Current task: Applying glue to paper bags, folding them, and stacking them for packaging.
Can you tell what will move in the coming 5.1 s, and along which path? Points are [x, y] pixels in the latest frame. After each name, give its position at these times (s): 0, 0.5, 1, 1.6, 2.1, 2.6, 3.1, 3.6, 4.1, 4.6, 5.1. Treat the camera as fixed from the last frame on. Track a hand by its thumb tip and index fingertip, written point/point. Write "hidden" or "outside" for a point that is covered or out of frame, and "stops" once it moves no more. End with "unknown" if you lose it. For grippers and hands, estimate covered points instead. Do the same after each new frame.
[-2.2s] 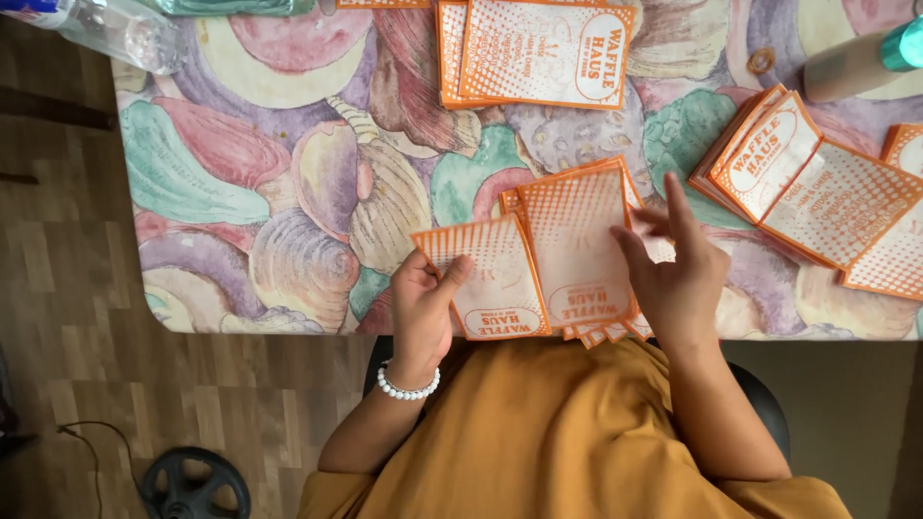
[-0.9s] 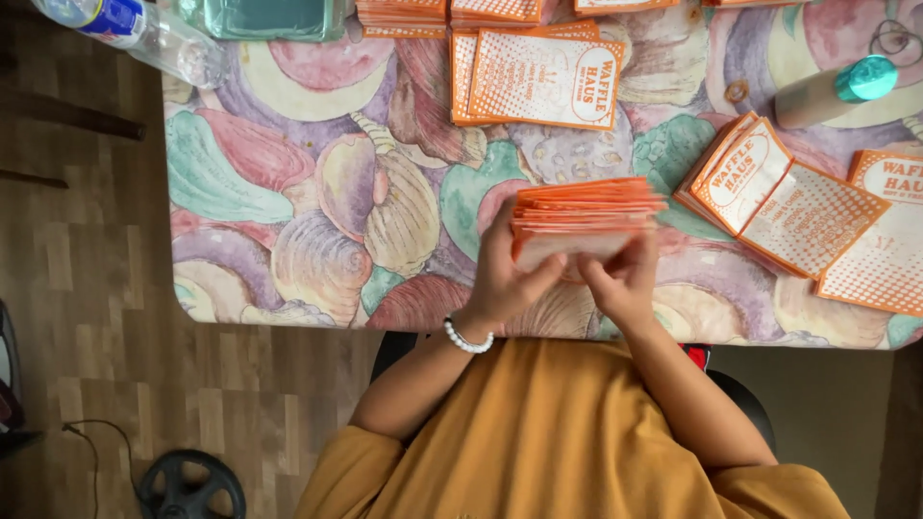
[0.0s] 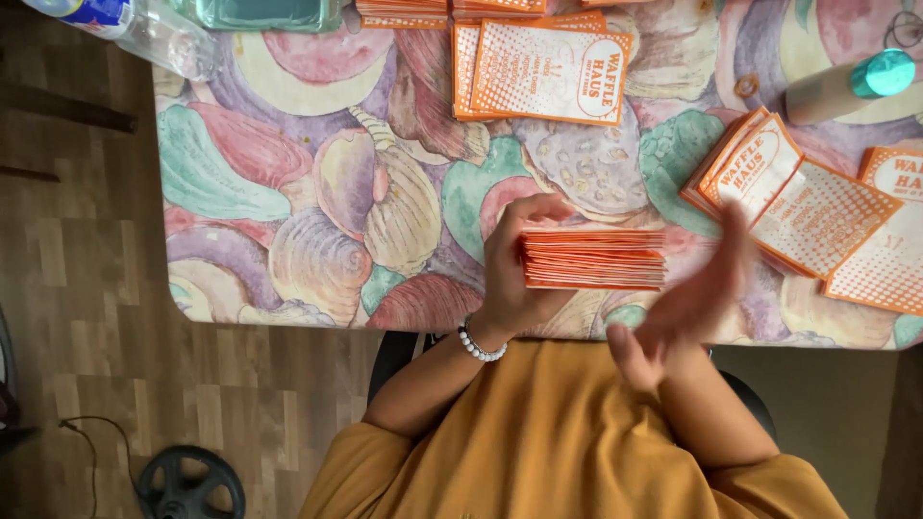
stack of orange and white paper bags: [593, 259] [597, 253] [546, 226] [528, 237] [525, 239] [524, 234] [527, 233] [531, 239] [548, 250] [539, 197] [537, 220]
left hand: [592, 268]/[558, 202] [600, 268]/[568, 219] [558, 282]/[508, 212] [485, 294]/[514, 188] [479, 287]/[505, 183] [532, 317]/[526, 184] [539, 288]/[525, 190] [533, 287]/[531, 188] [534, 296]/[525, 197] [531, 235]/[489, 178] [530, 242]/[495, 200]
right hand: [609, 331]/[705, 230] [669, 317]/[688, 178] [596, 222]/[587, 213] [544, 298]/[521, 172] [534, 282]/[513, 182] [513, 242]/[512, 183] [512, 257]/[510, 186] [531, 287]/[537, 208] [531, 227]/[535, 212] [544, 217]/[564, 166] [561, 234]/[601, 159]

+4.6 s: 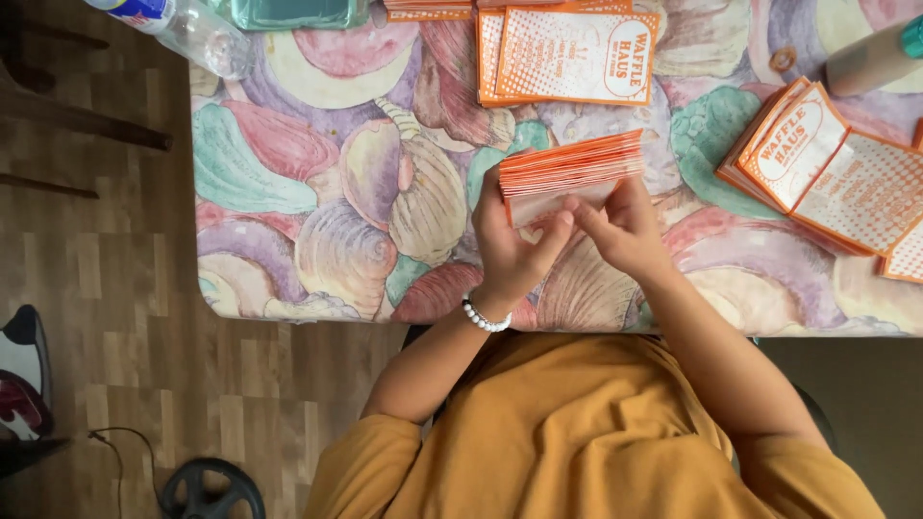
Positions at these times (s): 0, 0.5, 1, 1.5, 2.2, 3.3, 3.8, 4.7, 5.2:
stack of orange and white paper bags: [571, 176] [572, 193] [566, 195] [597, 230] [594, 224] [607, 224] [609, 216] [597, 219] [597, 219]
left hand: [564, 213]/[520, 156] [567, 212]/[529, 172] [558, 216]/[533, 200] [567, 261]/[568, 197] [564, 261]/[560, 195] [548, 275]/[590, 163] [545, 268]/[588, 151] [540, 255]/[466, 156] [517, 231]/[467, 156]
right hand: [576, 198]/[596, 145] [596, 210]/[637, 131] [591, 201]/[588, 167] [572, 200]/[563, 193] [576, 274]/[590, 185] [631, 275]/[604, 163] [631, 264]/[606, 146] outside outside

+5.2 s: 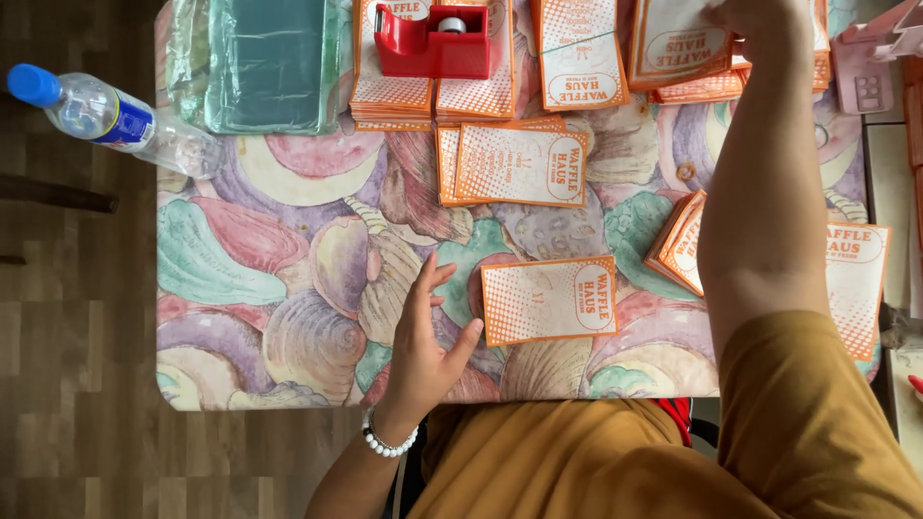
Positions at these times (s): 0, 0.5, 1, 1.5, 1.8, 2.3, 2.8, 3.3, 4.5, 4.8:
stack of orange and white paper bags: [548, 300] [548, 300] [548, 300] [556, 297] [549, 290] [537, 293] [486, 290] [469, 293] [435, 260] [417, 252]
thick bundle of orange and white paper bags: [689, 36] [782, 252] [718, 368] [729, 320] [750, 321] [788, 339] [787, 345] [592, 292] [659, 289] [659, 293]
left hand: [478, 319]/[431, 255] [686, 374]/[636, 255] [696, 376]/[694, 337] [531, 356]/[561, 251] [517, 341]/[554, 246] [505, 345]/[533, 245] [452, 340]/[476, 241] [436, 351]/[452, 241] [417, 314]/[420, 204] [397, 302]/[402, 196]
right hand: [709, 14]/[735, 22] [744, 290]/[761, 278] [688, 374]/[735, 318] [716, 339]/[721, 315] [735, 336]/[738, 318] [778, 343]/[773, 333] [783, 344]/[778, 335] [603, 310]/[589, 276] [666, 310]/[652, 270] [665, 312]/[651, 274]

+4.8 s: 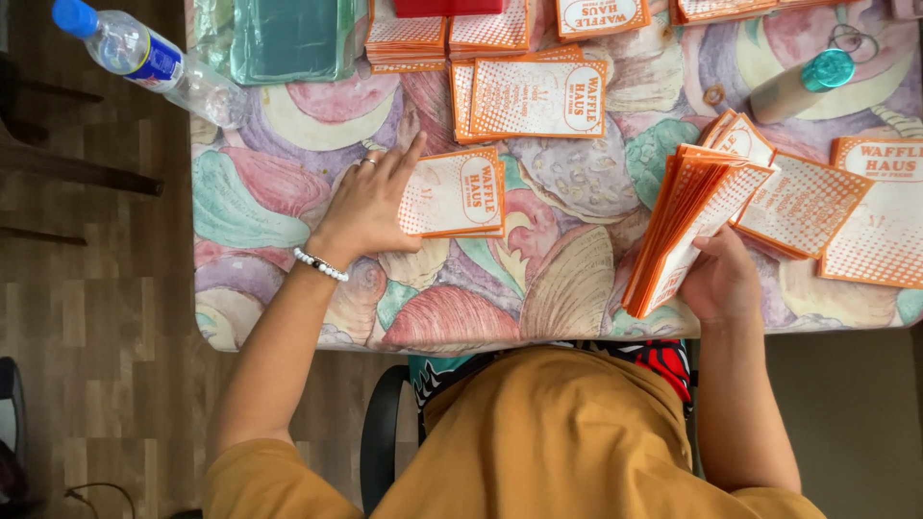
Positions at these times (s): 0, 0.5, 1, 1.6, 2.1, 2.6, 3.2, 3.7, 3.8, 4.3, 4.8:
thick bundle of orange and white paper bags: [689, 223] [681, 231] [658, 279] [646, 256] [627, 278] [574, 292] [562, 291] [564, 298] [563, 300] [527, 320] [558, 300]
orange and white paper bag: hidden hidden hidden hidden hidden [633, 282] [630, 227] [630, 227] [630, 227] hidden hidden
orange and white paper bag: hidden hidden hidden hidden hidden hidden hidden hidden hidden [641, 263] [631, 230]
left hand: [421, 244]/[424, 133] [405, 249]/[418, 138] [460, 281]/[427, 155] [441, 250]/[467, 140] [567, 334]/[540, 223] [561, 292]/[547, 273] [551, 290]/[541, 277] [550, 299]/[542, 282] [549, 302]/[541, 283] [516, 319]/[519, 296] [546, 305]/[537, 286]
right hand: [696, 242]/[680, 206] [688, 251]/[677, 211] [645, 280]/[644, 269] [642, 270]/[644, 262] [624, 296]/[625, 288] [625, 284]/[632, 270] [610, 300]/[627, 260] [633, 300]/[641, 263] [639, 303]/[646, 265] [686, 264]/[699, 233] [617, 307]/[628, 277]

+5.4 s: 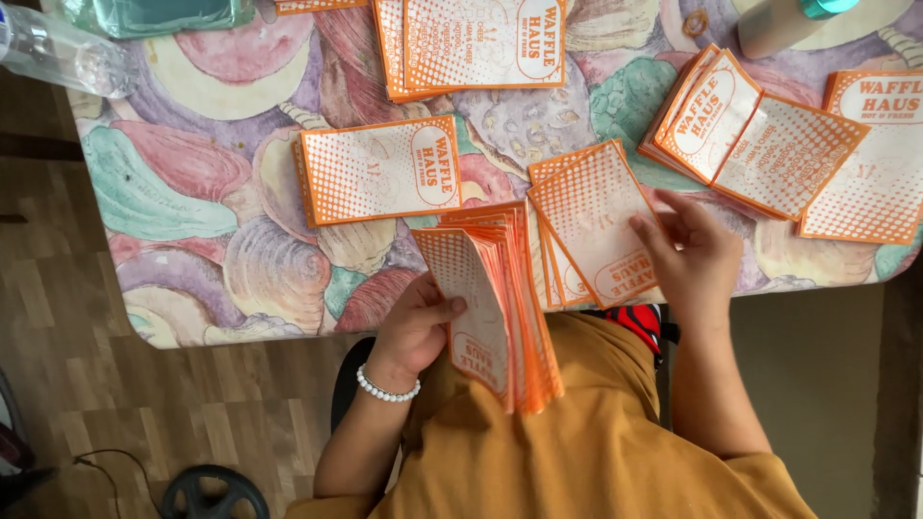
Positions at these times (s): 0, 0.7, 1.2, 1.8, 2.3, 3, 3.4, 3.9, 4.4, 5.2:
thick bundle of orange and white paper bags: [483, 306] [505, 294] [508, 279] [505, 282] [512, 274] [514, 275] [500, 279] [519, 278] [498, 302] [505, 281]
left hand: [472, 302]/[470, 275] [491, 299]/[485, 274] [496, 289]/[488, 262] [495, 284]/[489, 258] [506, 279]/[498, 257] [503, 280]/[496, 259] [491, 276]/[482, 256] [505, 284]/[496, 262] [489, 302]/[481, 276] [497, 280]/[488, 260]
right hand: [638, 221]/[659, 195] [609, 272]/[622, 258] [588, 280]/[593, 232] [603, 251]/[621, 233] [577, 285]/[592, 244] [577, 279]/[587, 233] [616, 232]/[651, 195] [577, 280]/[589, 247] [630, 222]/[637, 229] [629, 223]/[657, 201]

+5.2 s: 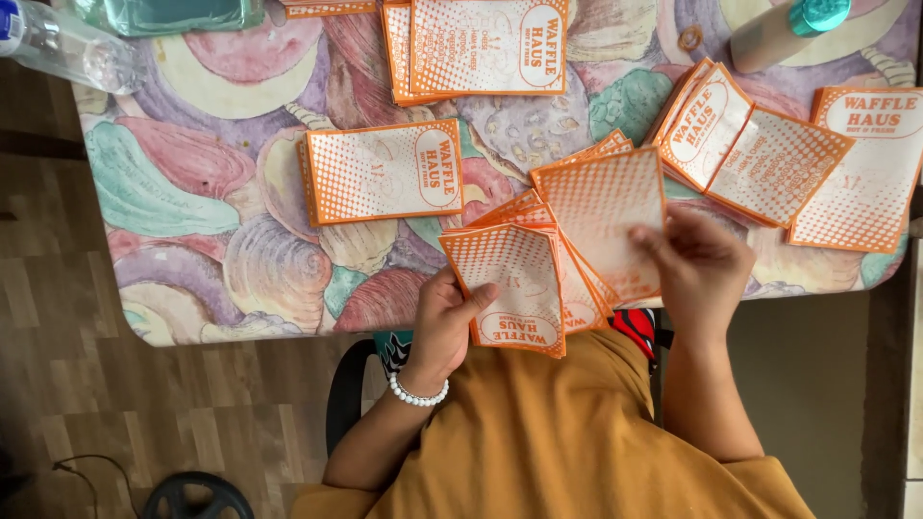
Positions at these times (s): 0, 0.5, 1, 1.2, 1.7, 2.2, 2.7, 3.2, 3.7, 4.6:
thick bundle of orange and white paper bags: [508, 284] [512, 276] [511, 277] [514, 275] [499, 283] [512, 280] [519, 278] [514, 283] [519, 307] [531, 263]
left hand: [499, 283]/[491, 264] [502, 274]/[491, 255] [499, 273]/[487, 253] [502, 273]/[491, 251] [490, 279]/[478, 258] [500, 275]/[492, 257] [506, 274]/[496, 261] [505, 279]/[496, 264] [515, 299]/[511, 272] [509, 267]/[500, 250]
right hand: [628, 229]/[655, 209] [586, 267]/[605, 222] [642, 216]/[672, 182] [582, 268]/[602, 216] [632, 212]/[675, 173] [645, 214]/[686, 173] [586, 277]/[621, 224] [605, 231]/[640, 182] [586, 286]/[600, 202] [590, 262]/[619, 207]

